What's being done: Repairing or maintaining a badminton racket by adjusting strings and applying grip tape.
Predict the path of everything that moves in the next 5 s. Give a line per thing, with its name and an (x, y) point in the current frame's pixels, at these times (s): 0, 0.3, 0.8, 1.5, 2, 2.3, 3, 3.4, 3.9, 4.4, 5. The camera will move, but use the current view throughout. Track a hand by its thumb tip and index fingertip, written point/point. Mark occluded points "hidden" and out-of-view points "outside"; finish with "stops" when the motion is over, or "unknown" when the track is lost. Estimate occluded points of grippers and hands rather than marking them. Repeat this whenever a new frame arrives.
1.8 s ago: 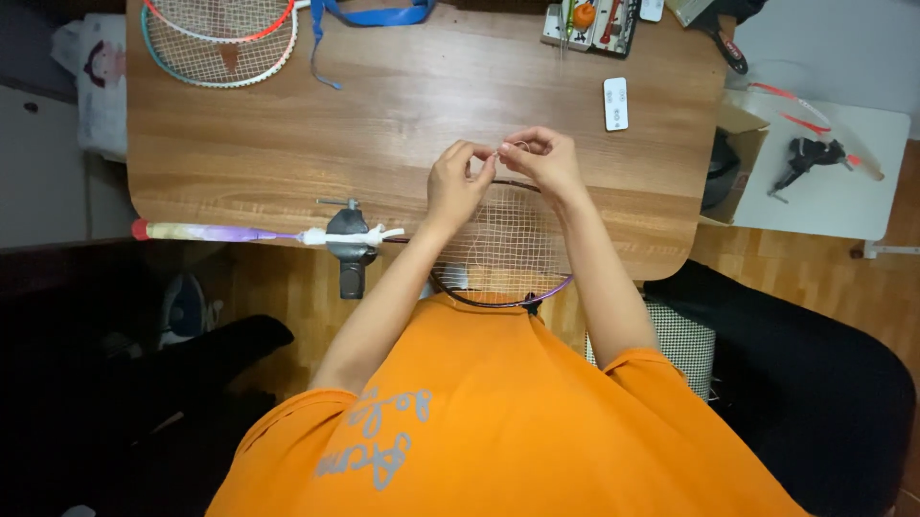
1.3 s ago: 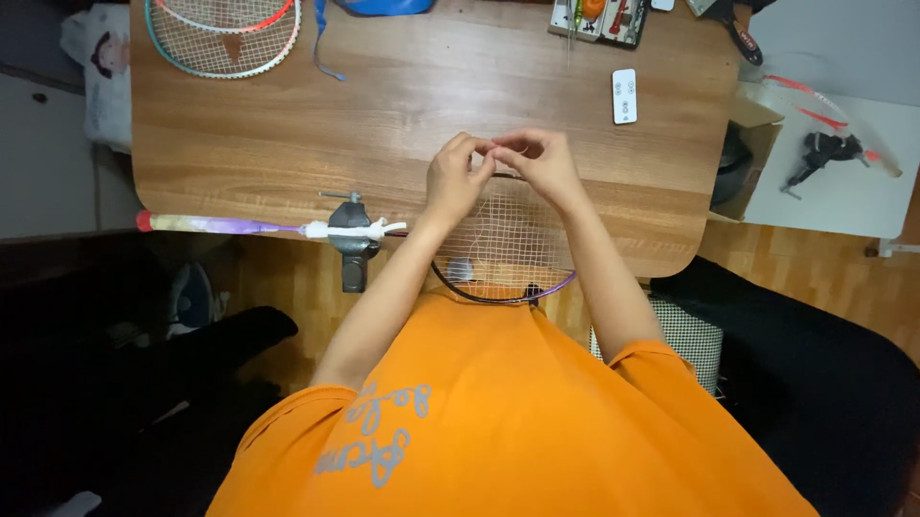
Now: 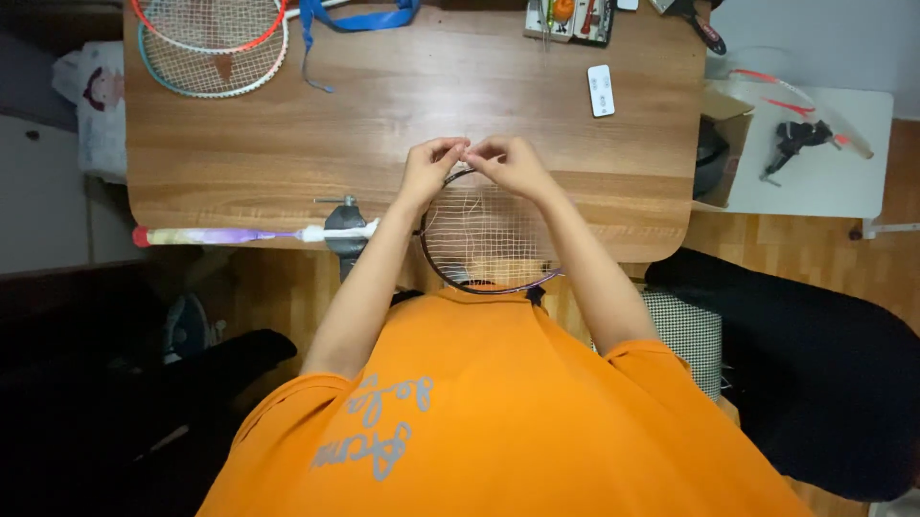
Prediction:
thin white racket string: (466, 155) (480, 151) (486, 147) (485, 275) (502, 289) (477, 293) (489, 291) (472, 281) (474, 275) stops
left hand: (461, 147)/(467, 141) (445, 143)/(448, 131) (421, 146)/(433, 143) (471, 265)/(475, 269) (488, 284)/(498, 288) (456, 297)/(471, 297) (458, 289)/(467, 279) (465, 290)/(468, 283) (468, 277)/(470, 267) (471, 273)/(478, 271) (474, 274)/(481, 269)
right hand: (472, 160)/(469, 153) (537, 90)/(542, 114) (534, 114)/(532, 115) (511, 316)/(510, 314) (514, 305)/(520, 295) (500, 269)/(480, 274) (511, 307)/(532, 287) (476, 287)/(473, 284) (475, 284)/(477, 282) (476, 277)/(479, 273) (478, 276)/(480, 274)

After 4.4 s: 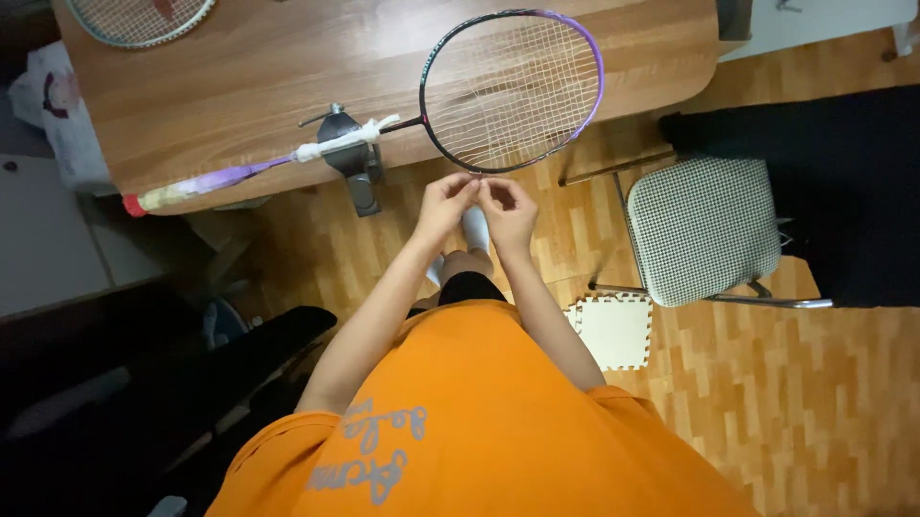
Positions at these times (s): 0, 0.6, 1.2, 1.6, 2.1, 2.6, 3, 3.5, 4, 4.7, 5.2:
thin white racket string: (479, 178) (482, 176) (488, 171) (486, 168) (485, 126) (467, 56) (452, 53) (455, 53) (454, 53) (410, 56) (404, 93)
left hand: (476, 184)/(483, 181) (479, 184)/(486, 177) (447, 167)/(434, 152) (488, 164)/(477, 161) (475, 112)/(463, 117) (460, 55)/(457, 57) (439, 51)/(447, 45) (439, 51)/(449, 46) (448, 53)/(450, 52) (401, 29)/(398, 17) (421, 54)/(432, 56)
right hand: (482, 186)/(485, 181) (484, 184)/(486, 182) (491, 177)/(489, 177) (493, 178)/(496, 184) (490, 151)/(504, 137) (467, 61)/(478, 57) (464, 50)/(473, 49) (464, 56)/(474, 55) (458, 53)/(465, 51) (412, 82)/(420, 86) (381, 138)/(384, 144)

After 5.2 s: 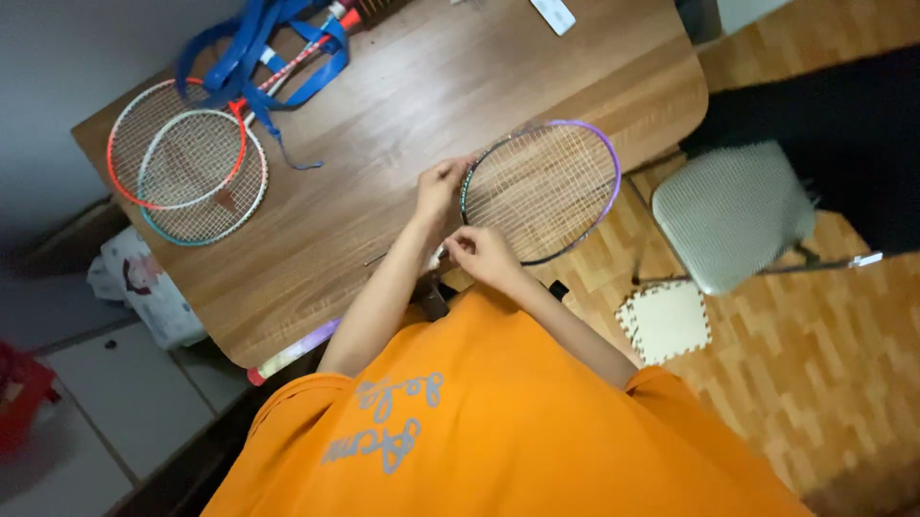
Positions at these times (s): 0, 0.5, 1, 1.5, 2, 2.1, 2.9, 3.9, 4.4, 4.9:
thin white racket string: (457, 201) (424, 196) (356, 222) (349, 181) (420, 214) (435, 211) (440, 188) (439, 174) (435, 152) (460, 162)
left hand: (465, 165)/(473, 163) (366, 143)/(359, 134) (272, 209)/(290, 192) (239, 212)/(240, 210) (413, 211)/(412, 204) (431, 201)/(434, 205) (408, 170)/(416, 171) (407, 147)/(417, 150) (416, 153)/(424, 143) (450, 170)/(457, 170)
right hand: (448, 245)/(449, 248) (459, 244)/(452, 237) (409, 212)/(398, 210) (452, 176)/(433, 172) (401, 225)/(399, 228) (408, 232)/(405, 226) (523, 273)/(516, 279) (465, 204)/(477, 187) (445, 150)/(448, 160) (451, 115)/(453, 132)

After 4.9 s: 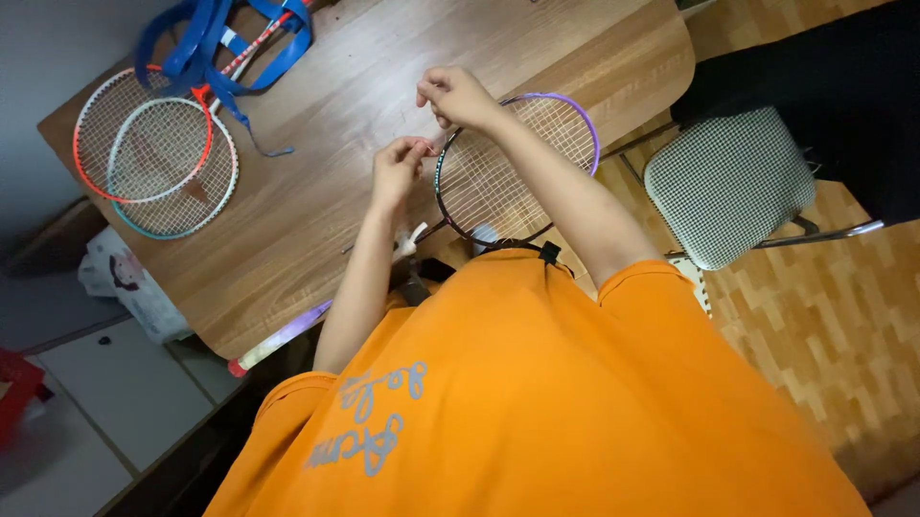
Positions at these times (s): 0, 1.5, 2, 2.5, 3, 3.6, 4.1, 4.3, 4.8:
thin white racket string: (433, 135) (432, 131) (431, 133) (433, 128) (437, 129) (443, 137) (452, 174) (477, 197) (502, 218)
left hand: (423, 145)/(430, 144) (430, 143)/(438, 145) (428, 143)/(432, 152) (433, 144)/(439, 145) (447, 153)/(441, 143) (451, 156)/(445, 146) (451, 179)/(455, 175) (472, 203)/(475, 200) (499, 232)/(482, 220)
right hand: (417, 85)/(421, 103) (413, 85)/(417, 104) (412, 85)/(416, 104) (412, 82)/(415, 100) (413, 82)/(418, 100) (422, 97)/(425, 112) (459, 183)/(445, 169) (488, 198)/(487, 190) (506, 207)/(508, 203)

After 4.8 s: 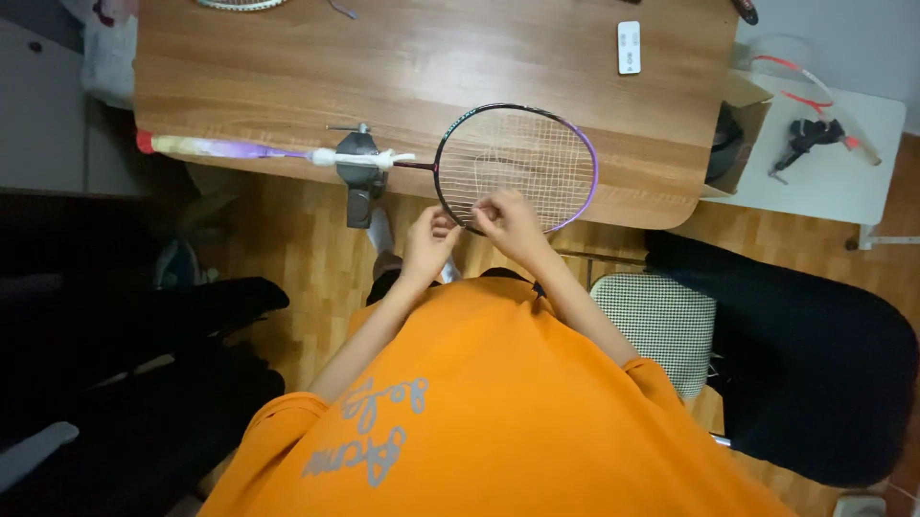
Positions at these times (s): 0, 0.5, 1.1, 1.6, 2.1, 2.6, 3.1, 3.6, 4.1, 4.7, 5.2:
thin white racket string: (467, 220) (466, 221) (463, 227) (470, 216) (469, 214) (469, 214) (469, 214) (464, 215) (441, 224) (376, 236) (475, 217)
left hand: (457, 230)/(450, 211) (459, 223)/(463, 222) (457, 218)/(463, 216) (453, 217)/(462, 216) (454, 217)/(463, 215) (464, 223)/(472, 225) (460, 224)/(465, 218) (460, 218)/(466, 219) (407, 239)/(405, 239) (242, 162)/(243, 170) (474, 215)/(466, 224)
right hand: (477, 212)/(480, 209) (471, 216)/(477, 216) (466, 243)/(469, 236) (476, 211)/(480, 207) (474, 212)/(479, 210) (472, 213)/(475, 209) (471, 209)/(476, 206) (466, 214)/(471, 206) (473, 236)/(465, 244) (515, 240)/(516, 257) (517, 305)/(531, 299)

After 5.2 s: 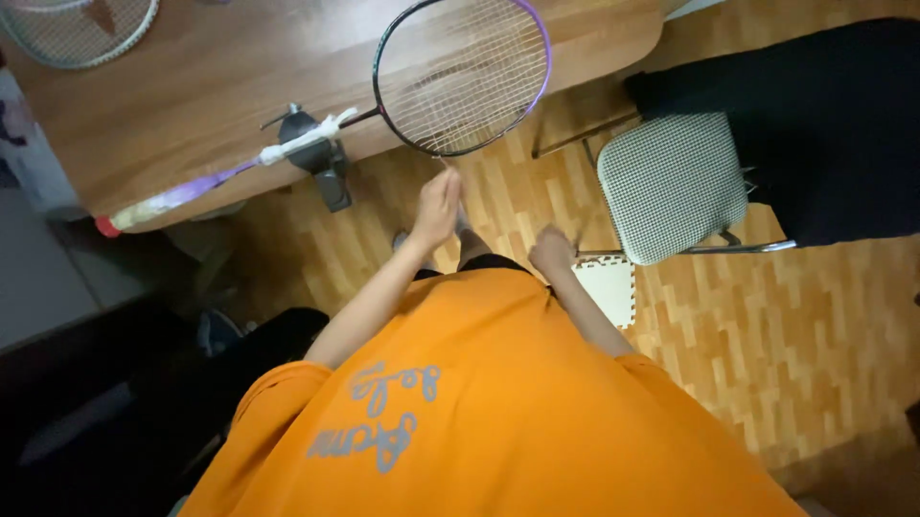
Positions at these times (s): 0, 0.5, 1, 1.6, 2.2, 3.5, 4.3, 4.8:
thin white racket string: (460, 180) (430, 158) (424, 161) hidden hidden hidden hidden hidden
blue grip tape strip: hidden hidden outside outside outside outside (255, 43) outside
left hand: (459, 176)/(455, 189) (440, 198)/(432, 203) (422, 157)/(424, 167) (394, 145)/(405, 132) (381, 170)/(394, 183) (59, 268)/(9, 229) (86, 237)/(84, 214) (213, 181)/(212, 171)
right hand: (536, 246)/(548, 234) (438, 149)/(431, 164) (431, 176)/(423, 166) outside outside outside (201, 120)/(228, 136) outside

